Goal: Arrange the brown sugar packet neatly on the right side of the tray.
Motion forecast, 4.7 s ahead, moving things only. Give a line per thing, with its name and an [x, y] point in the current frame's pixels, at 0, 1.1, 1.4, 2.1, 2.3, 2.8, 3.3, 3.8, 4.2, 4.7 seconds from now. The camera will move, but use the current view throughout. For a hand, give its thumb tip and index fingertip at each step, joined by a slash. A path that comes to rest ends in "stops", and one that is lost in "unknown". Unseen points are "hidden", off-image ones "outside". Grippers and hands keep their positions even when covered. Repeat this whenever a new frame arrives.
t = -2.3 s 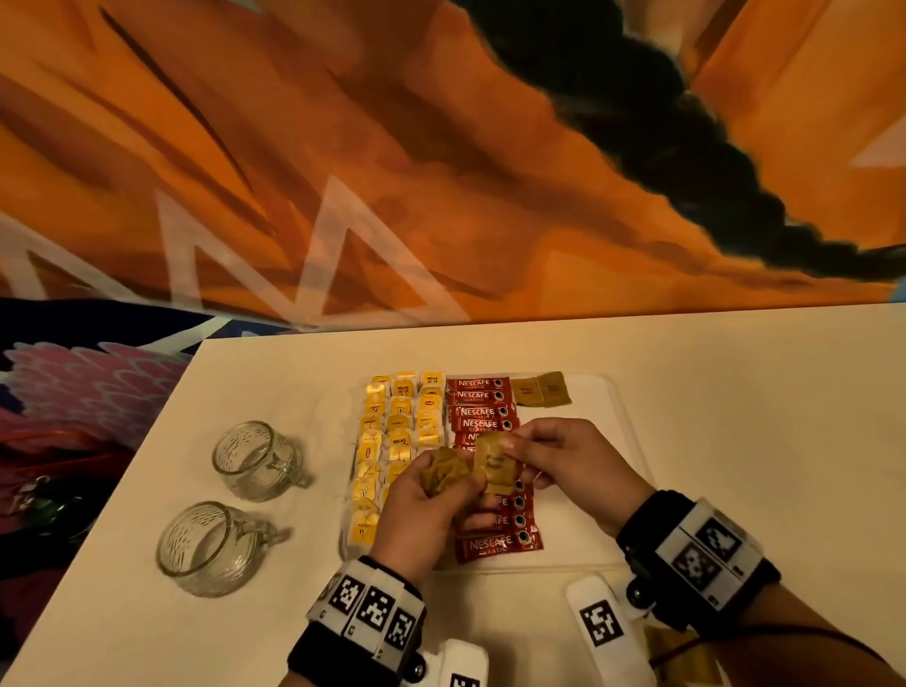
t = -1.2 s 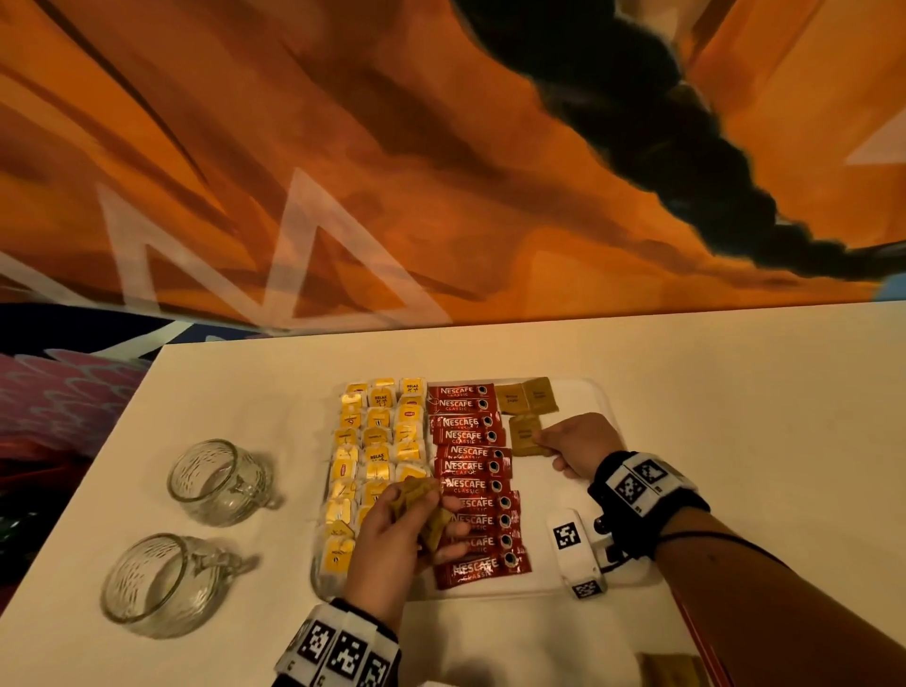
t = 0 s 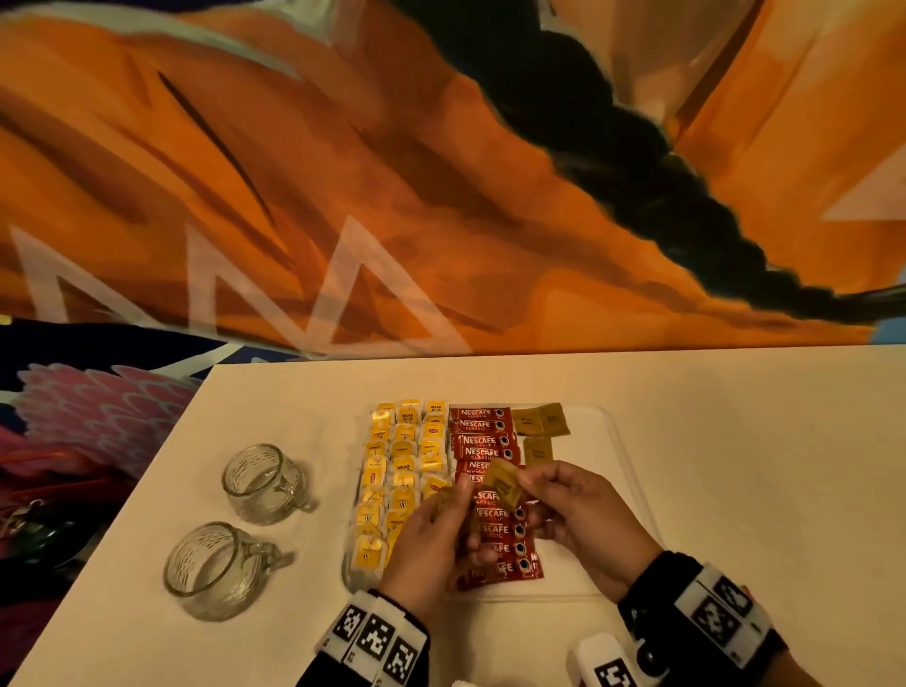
brown sugar packet: [503, 482] [530, 484] [532, 504] [568, 461] [570, 453] stops
brown sugar packet: hidden hidden hidden hidden hidden [470, 503] [496, 489] [499, 510] [560, 491] [544, 486]
brown sugar packet: hidden hidden hidden hidden hidden hidden hidden hidden [462, 540] [461, 514]
small stack of brown sugar packets: [463, 506] [472, 500] [484, 498] [448, 485] [441, 498] [447, 502] [437, 503] [460, 524] hidden hidden
left hand: [471, 481]/[485, 495] [516, 516]/[502, 504] [514, 514]/[504, 513] [473, 487]/[471, 481] [446, 497]/[455, 496] [473, 501]/[458, 502] [467, 494]/[464, 511] [495, 530]/[493, 531] [452, 512]/[472, 517] [456, 496]/[465, 493]
right hand: [519, 477]/[515, 485] [528, 490]/[525, 491] [541, 466]/[534, 453] [579, 458]/[580, 462] [584, 446]/[581, 451] [555, 435]/[565, 429] [511, 472]/[511, 482] [518, 521]/[520, 519] [563, 496]/[569, 502] [551, 485]/[561, 484]

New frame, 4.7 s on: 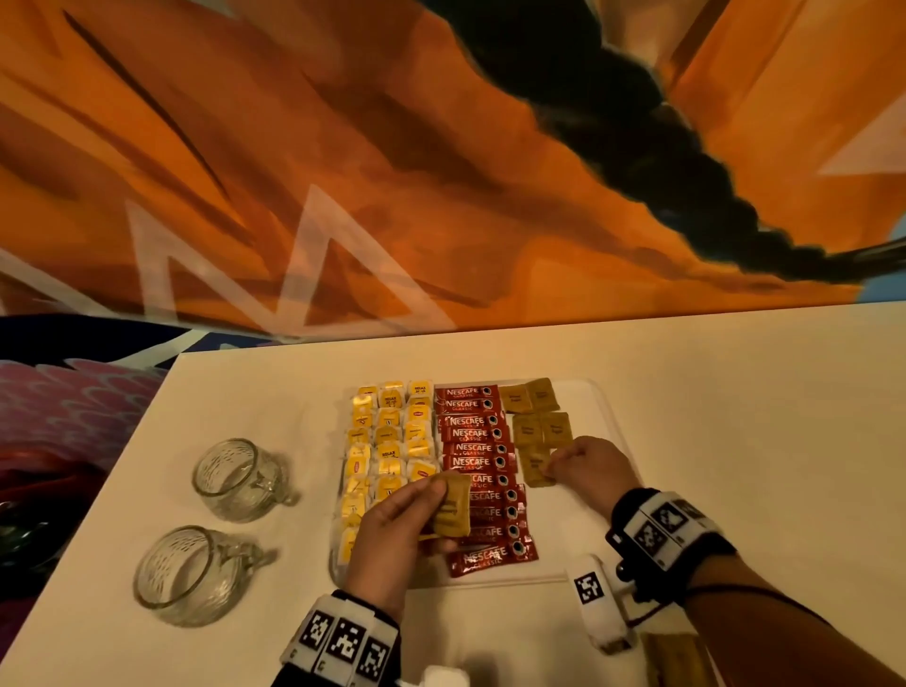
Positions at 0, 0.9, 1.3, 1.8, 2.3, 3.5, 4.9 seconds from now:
brown sugar packet: [450, 504] [509, 530] [508, 498] [568, 467] [564, 459] stops
bunch of brown sugar packets: [677, 660] [677, 660] [677, 660] [677, 660] [677, 660] [668, 673] [459, 523]
left hand: [444, 486]/[454, 482] [493, 528]/[490, 511] [495, 514]/[491, 513] [476, 515]/[475, 520] [519, 558]/[518, 553] outside [498, 523]/[495, 521]
right hand: [542, 464]/[552, 463] [503, 541]/[501, 529] [516, 510]/[523, 512] [576, 462]/[580, 465] [613, 481]/[615, 476] [698, 675]/[700, 663] [521, 507]/[530, 502]

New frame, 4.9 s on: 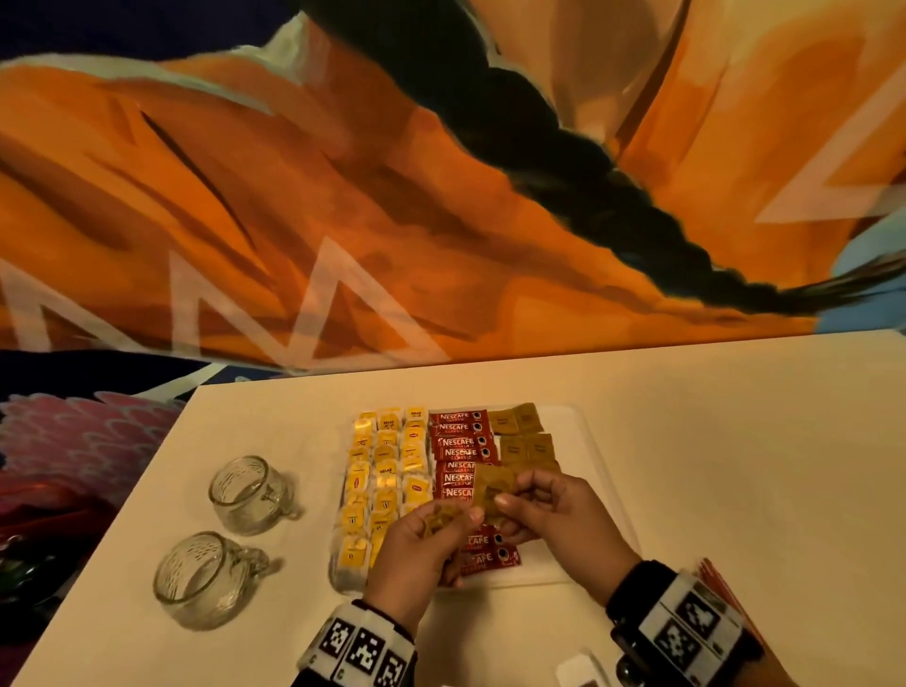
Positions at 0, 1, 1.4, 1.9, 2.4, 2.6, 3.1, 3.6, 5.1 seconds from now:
bunch of brown sugar packets: [446, 520] [430, 525] [446, 525] [450, 538] [445, 508] [432, 506] [444, 517] [450, 493] [462, 519]
brown sugar packet: [494, 487] [532, 517] hidden hidden hidden hidden hidden [525, 522] [525, 522]
brown sugar packet: hidden hidden hidden hidden [471, 505] [467, 505] [485, 500] [496, 475] hidden
left hand: [479, 515]/[477, 516] [438, 525]/[434, 511] [461, 525]/[460, 511] [464, 531]/[463, 509] [459, 498]/[466, 512] [465, 516]/[450, 520] [484, 526]/[478, 533] [489, 497]/[484, 496] [469, 521]/[459, 520]
right hand: [500, 503]/[507, 499] [540, 509]/[551, 513] [471, 512]/[476, 508] [474, 517]/[479, 522] [487, 533]/[492, 526] [488, 525]/[491, 506] [494, 506]/[499, 502] [501, 492]/[499, 455] [501, 492]/[498, 492]

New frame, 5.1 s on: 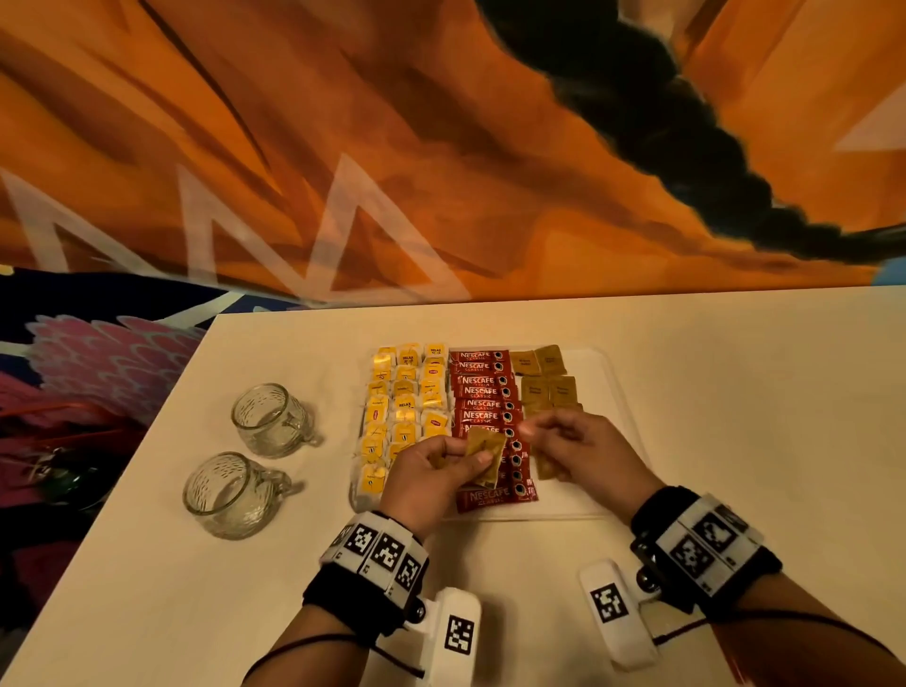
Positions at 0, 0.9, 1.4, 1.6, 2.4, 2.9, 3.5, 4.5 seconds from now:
brown sugar packet: hidden [492, 428] [504, 425] [508, 427] [556, 493] hidden hidden [554, 492]
brown sugar packet: hidden hidden hidden hidden hidden [467, 456] [491, 459] [579, 446]
left hand: [490, 456]/[480, 455] [483, 445]/[482, 452] [496, 439]/[488, 440] [507, 449]/[500, 441] [439, 440]/[467, 444] [451, 413]/[496, 409] [493, 449]/[500, 453] [485, 465]/[488, 471]
right hand: [524, 430]/[521, 430] [513, 438]/[508, 441] [502, 447]/[508, 436] [519, 433]/[519, 434] [559, 490]/[580, 479] [474, 471]/[477, 473] [495, 465]/[498, 451] [587, 439]/[591, 437]

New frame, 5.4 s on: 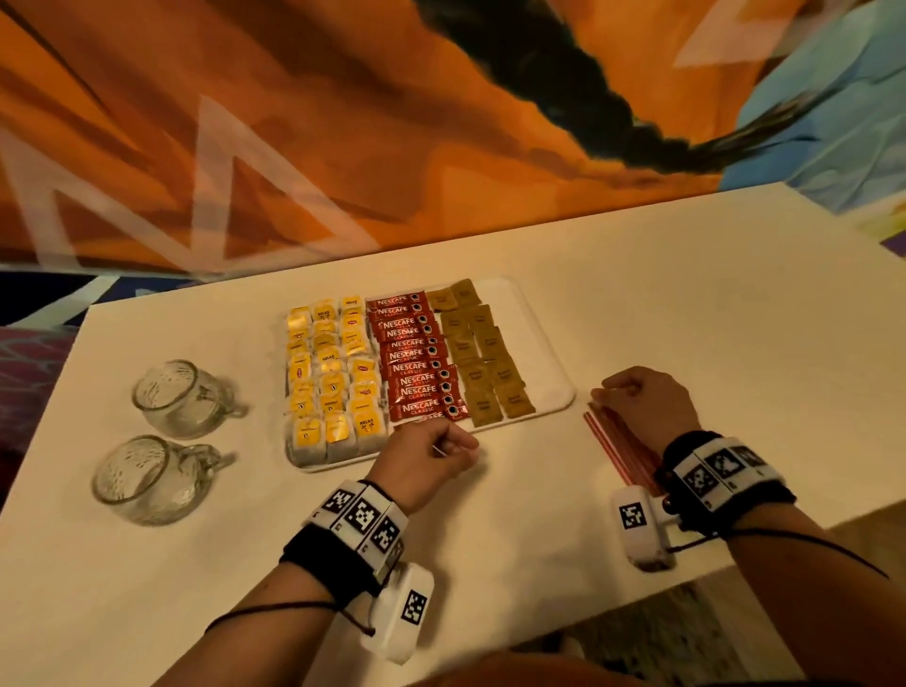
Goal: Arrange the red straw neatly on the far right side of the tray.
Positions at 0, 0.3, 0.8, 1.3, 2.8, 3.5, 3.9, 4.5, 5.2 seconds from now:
bundle of red straws: [619, 448] [705, 463] [713, 478] [723, 474] [509, 375] [555, 375] [568, 369] [598, 337] [516, 322]
loose pile of red straws: hidden [650, 468] [592, 480] [576, 481] [568, 483] stops
left hand: [475, 455]/[477, 448] [574, 463]/[567, 451] [584, 481]/[561, 431] [594, 465]/[570, 438] [448, 357]/[467, 365] [500, 407]/[500, 418] [513, 409]/[505, 426] [527, 401]/[512, 415] [479, 351]/[484, 359]
right hand: [593, 392]/[604, 388] [614, 446]/[650, 413] [607, 487]/[588, 438] [605, 467]/[596, 454] [468, 441]/[485, 284] [502, 299]/[470, 282] [492, 328]/[464, 340] [509, 298]/[496, 359] [477, 433]/[470, 289]

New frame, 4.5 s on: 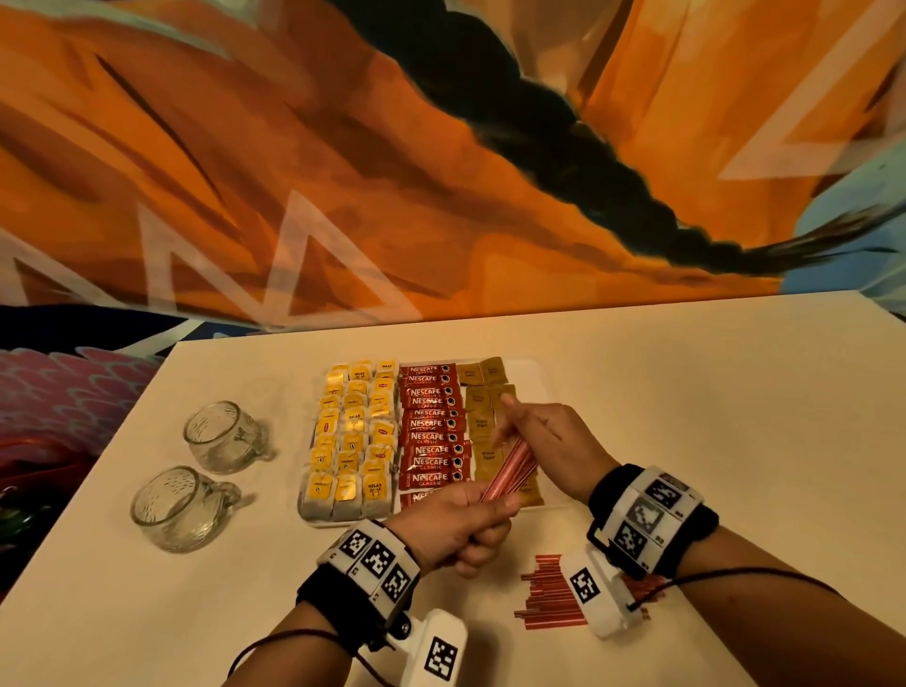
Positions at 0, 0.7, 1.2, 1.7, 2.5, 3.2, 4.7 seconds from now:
bundle of red straws: [510, 472] [460, 444] [511, 450] [546, 414] [540, 384] [542, 388] [538, 380]
left hand: [519, 497]/[502, 509] [482, 437]/[488, 445] [530, 457]/[526, 469] [557, 441]/[550, 461] [544, 394]/[533, 394] [535, 406]/[532, 393] [543, 411]/[525, 378]
right hand: [511, 392]/[497, 448] [465, 521]/[478, 377] [503, 432]/[504, 389] [530, 405]/[544, 423] [526, 373]/[541, 378] [545, 399]/[535, 368] [544, 421]/[532, 368]

